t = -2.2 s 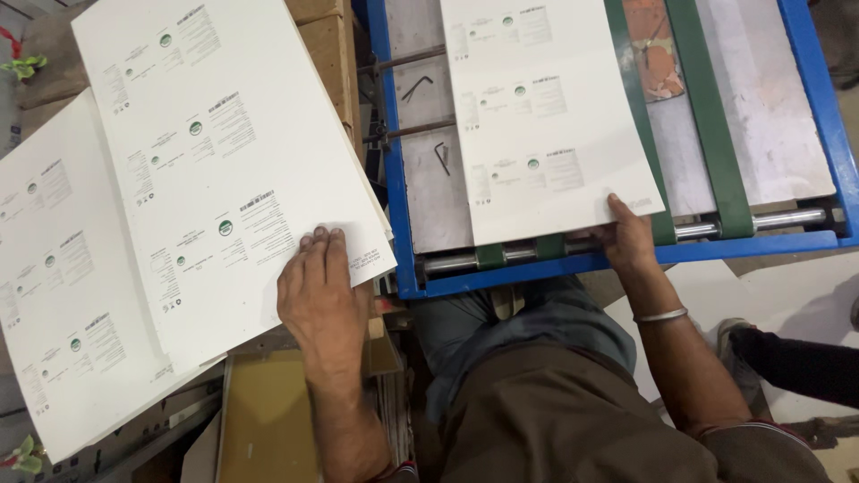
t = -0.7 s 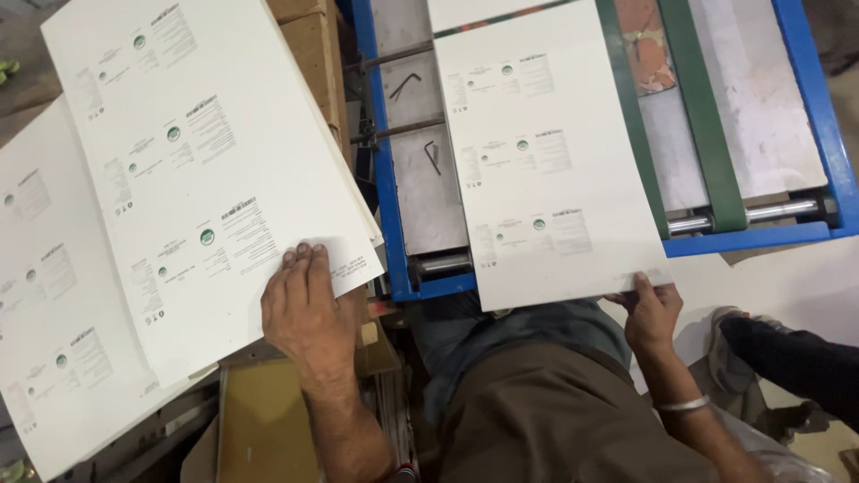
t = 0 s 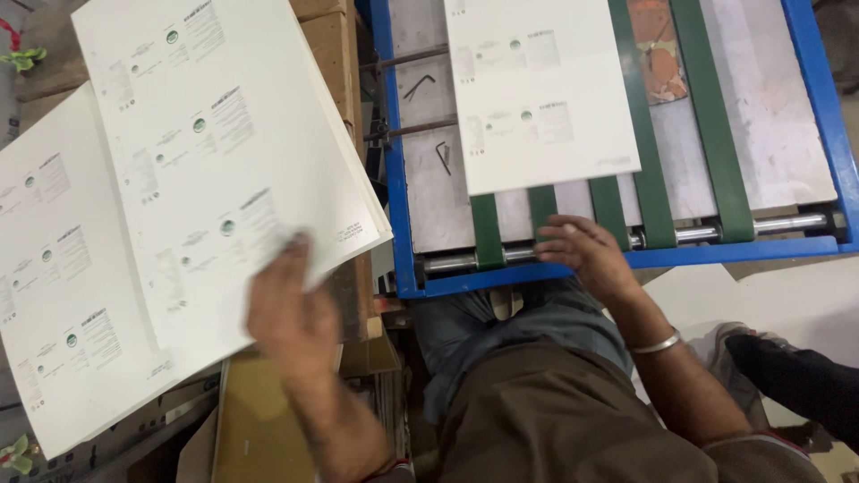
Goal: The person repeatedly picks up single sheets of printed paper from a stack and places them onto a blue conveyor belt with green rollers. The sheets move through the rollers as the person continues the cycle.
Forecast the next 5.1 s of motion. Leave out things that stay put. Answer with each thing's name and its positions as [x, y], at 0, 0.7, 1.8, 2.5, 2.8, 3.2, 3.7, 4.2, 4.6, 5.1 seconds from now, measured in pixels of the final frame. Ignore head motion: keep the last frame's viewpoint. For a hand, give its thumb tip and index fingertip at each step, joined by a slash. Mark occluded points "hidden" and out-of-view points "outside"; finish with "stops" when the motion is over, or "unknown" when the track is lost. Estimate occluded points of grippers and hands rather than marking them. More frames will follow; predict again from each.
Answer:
printed white paper sheet: [221, 164] [567, 102] [541, 84] [541, 84] hidden hidden hidden hidden hidden hidden
printed white paper sheet: hidden [216, 149] [226, 159] [573, 112] [562, 166] [554, 130] [537, 88] [537, 88] [537, 88] hidden
printed white paper sheet: hidden hidden hidden [217, 153] [220, 152] [230, 158] [273, 168] [537, 107] [573, 170] [558, 125]
printed white paper sheet: hidden hidden hidden hidden hidden hidden [142, 205] [142, 205] [229, 151] [232, 154]
left hand: [329, 267]/[316, 239] [345, 254]/[316, 220] [342, 266]/[341, 228] [352, 255]/[329, 220] [344, 254]/[337, 232] [352, 262]/[342, 233] [392, 278]/[387, 237] [380, 254]/[342, 214] [349, 253]/[344, 232] [352, 266]/[346, 237]
right hand: [568, 226]/[550, 218] [638, 200]/[649, 193] [555, 232]/[535, 222] [648, 208]/[659, 195] [646, 274]/[651, 263] [627, 226]/[633, 216] [546, 250]/[522, 233] [631, 196]/[639, 189] [650, 275]/[653, 263] [631, 220]/[633, 208]

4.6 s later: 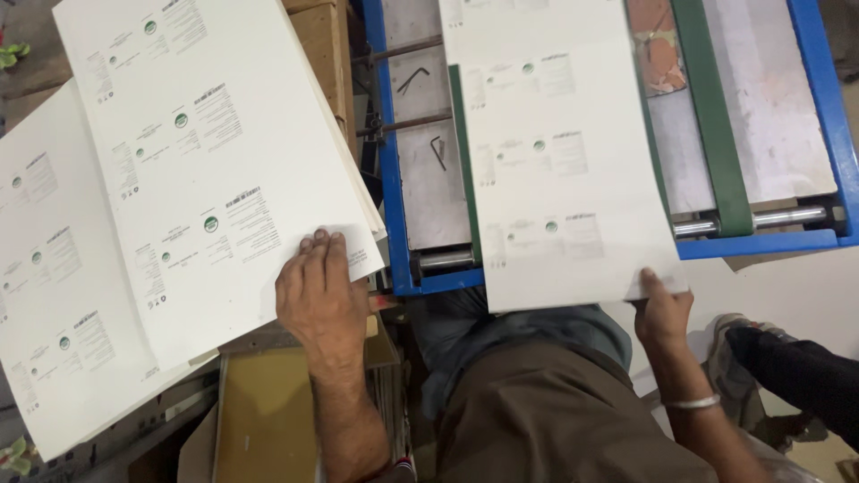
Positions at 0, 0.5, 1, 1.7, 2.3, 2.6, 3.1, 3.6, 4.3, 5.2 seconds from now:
printed white paper sheet: [566, 168] [550, 123] [444, 22] [444, 22] [444, 22] hidden hidden hidden hidden hidden
printed white paper sheet: [215, 158] [217, 161] [249, 172] [582, 110] [546, 127] [546, 83] [513, 68] [513, 68] hidden hidden
printed white paper sheet: hidden hidden [114, 211] [114, 211] [211, 163] [215, 152] [347, 163] [575, 132] [547, 108] [558, 47]
printed white paper sheet: hidden hidden hidden hidden hidden hidden [206, 170] [206, 170] [206, 170] [447, 119]
left hand: [342, 258]/[336, 237] [345, 270]/[338, 241] [382, 278]/[377, 244] [347, 254]/[327, 226] [338, 263]/[330, 232] [320, 265]/[316, 228] [539, 332]/[518, 275] [509, 304]/[486, 271] [345, 259]/[311, 225] [427, 256]/[381, 211]
right hand: [647, 270]/[650, 258] [627, 215]/[629, 203] [539, 246]/[515, 231] [656, 223]/[664, 210] [631, 221]/[635, 208] [606, 199]/[588, 200] [529, 222]/[515, 224] [673, 234]/[691, 225] [634, 193]/[645, 185] [559, 176]/[558, 155]

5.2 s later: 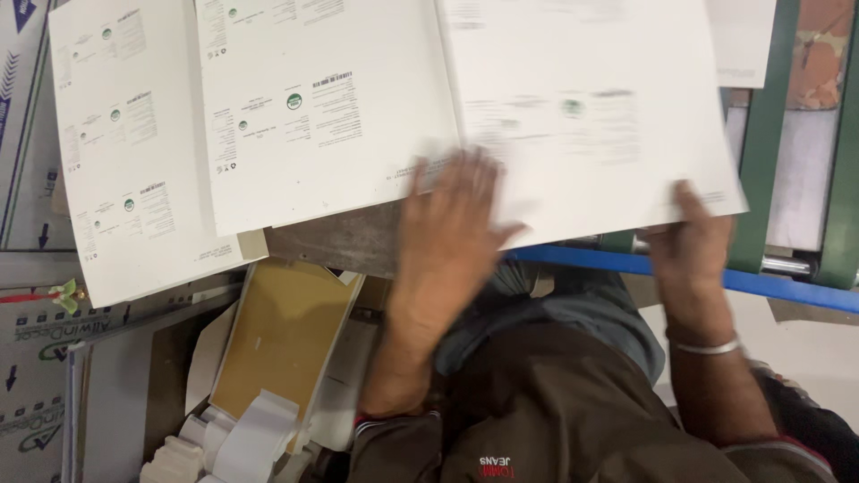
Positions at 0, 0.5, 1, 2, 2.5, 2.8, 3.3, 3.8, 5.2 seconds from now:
printed white paper sheet: [591, 87] [672, 146] [676, 106] [775, 45] [775, 45] hidden hidden hidden hidden
printed white paper sheet: [326, 87] [333, 62] [357, 63] [675, 93] [679, 152] [706, 109] outside outside hidden
printed white paper sheet: hidden hidden hidden [333, 54] [339, 62] [353, 62] [377, 74] [610, 94] [818, 27]
printed white paper sheet: hidden hidden hidden hidden hidden hidden hidden [337, 48] [444, 88]
left hand: [524, 225]/[493, 164] [433, 192]/[427, 164] [441, 228]/[440, 191] [434, 213]/[426, 171] [411, 215]/[420, 189] [415, 222]/[426, 187] [431, 228]/[443, 190] [462, 220]/[443, 176] [538, 252]/[545, 206]
right hand: [680, 185]/[683, 162] [722, 287]/[737, 278] [718, 217]/[715, 212] [736, 216]/[748, 201] [714, 294]/[722, 280] [728, 231]/[733, 221] [623, 248]/[600, 229] [718, 213]/[714, 198] [587, 265]/[567, 224]

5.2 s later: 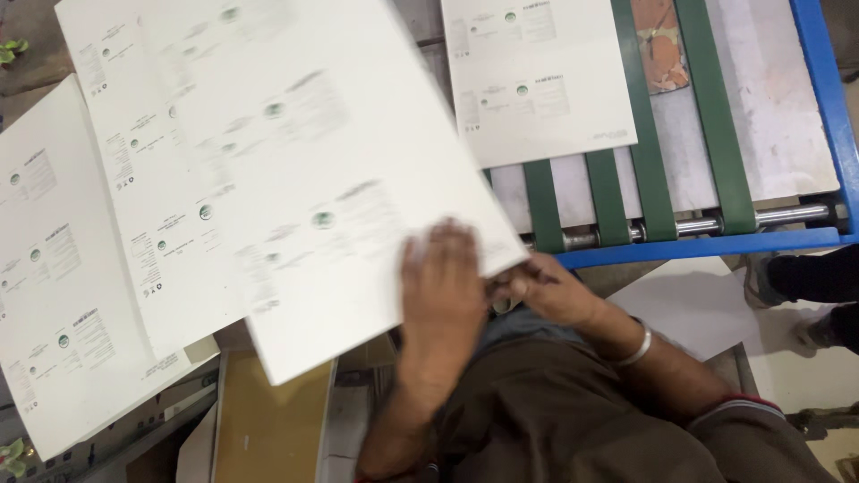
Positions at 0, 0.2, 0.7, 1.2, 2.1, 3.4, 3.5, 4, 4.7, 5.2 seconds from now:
printed white paper sheet: [329, 154] [404, 129] [583, 128] [564, 127] [582, 54] hidden hidden hidden hidden hidden
printed white paper sheet: [150, 181] [150, 181] [225, 143] [235, 150] [419, 114] [560, 74] [560, 74] [560, 74] hidden hidden
printed white paper sheet: hidden hidden hidden hidden [206, 144] [225, 155] [212, 162] [469, 113] [552, 155] [560, 95]
printed white paper sheet: hidden hidden hidden hidden hidden hidden [341, 198] [341, 198] [221, 153] [232, 154]
left hand: [466, 276]/[458, 232] [497, 292]/[466, 243] [357, 260]/[350, 230] [350, 269]/[345, 240] [469, 278]/[439, 235] [322, 281]/[311, 240] [318, 277]/[307, 235] [448, 274]/[409, 229] [361, 263]/[333, 237] [352, 277]/[342, 241]
right hand: [515, 275]/[490, 241] [546, 230]/[537, 211] [661, 239]/[667, 227] [640, 231]/[648, 220] [571, 214]/[565, 201] [601, 211]/[587, 211] [571, 222]/[555, 218] [590, 204]/[588, 194] [643, 268]/[642, 259] [623, 189]/[618, 186]

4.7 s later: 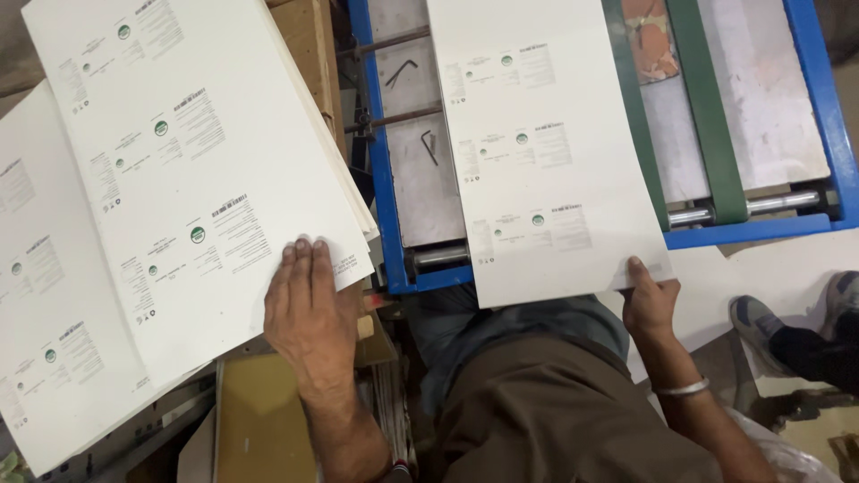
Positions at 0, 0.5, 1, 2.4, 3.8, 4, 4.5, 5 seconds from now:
printed white paper sheet: [541, 148] [547, 86] [528, 62] hidden hidden hidden hidden hidden
printed white paper sheet: [195, 164] [207, 163] [330, 146] [547, 79] hidden hidden hidden hidden
printed white paper sheet: hidden hidden [128, 186] [199, 158] [547, 131] [544, 108] [537, 69] [537, 69]
printed white paper sheet: hidden hidden hidden hidden [201, 159] [202, 157] [200, 163] [465, 102]
left hand: [349, 270]/[319, 245] [341, 284]/[329, 249] [487, 278]/[467, 229] [319, 269]/[315, 231] [336, 258]/[331, 230] [337, 263]/[334, 230] [320, 280]/[306, 233] [401, 262]/[357, 222]
right hand: [635, 259]/[633, 249] [613, 180]/[607, 177] [497, 244]/[473, 225] [595, 192]/[583, 189] [644, 248]/[642, 241] [638, 209]/[635, 202] [551, 219]/[531, 208] [600, 180]/[599, 165]

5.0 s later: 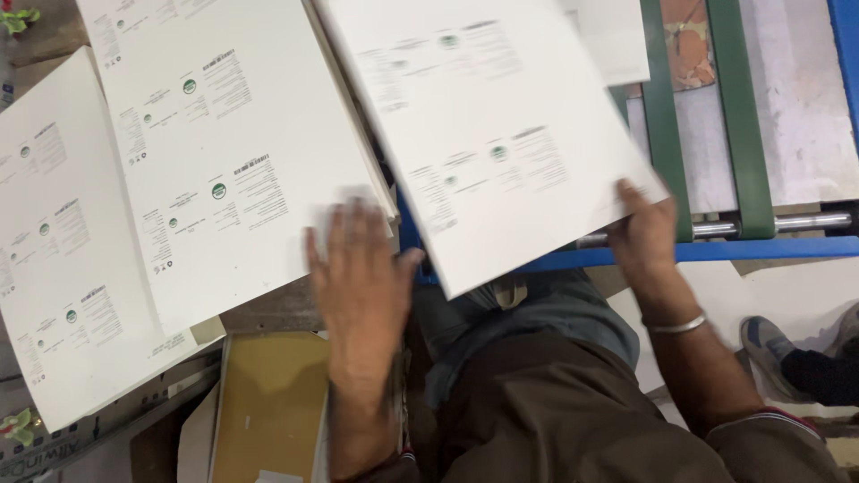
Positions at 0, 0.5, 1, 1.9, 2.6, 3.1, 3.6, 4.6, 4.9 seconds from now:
printed white paper sheet: [490, 101] [583, 134] [572, 94] [594, 33] hidden hidden hidden hidden hidden
printed white paper sheet: [225, 131] [230, 140] [237, 136] [453, 119] [576, 128] [567, 63] [567, 63] hidden hidden
printed white paper sheet: hidden hidden hidden [217, 131] [229, 139] [214, 141] [376, 140] [567, 109] [559, 82]
printed white paper sheet: hidden hidden hidden hidden hidden [339, 191] [339, 191] [228, 141] [226, 136]
left hand: [420, 253]/[380, 210] [350, 254]/[353, 224] [359, 257]/[359, 220] [421, 258]/[375, 213] [350, 252]/[350, 228] [313, 260]/[302, 226] [499, 277]/[467, 225] [343, 251]/[346, 227] [315, 261]/[312, 224]
right hand: [621, 184]/[620, 170] [666, 252]/[671, 238] [645, 192]/[640, 190] [618, 187]/[611, 172] [669, 248]/[669, 233] [595, 205]/[580, 203] [564, 213]/[549, 201] [660, 212]/[655, 210] [606, 205]/[591, 204]

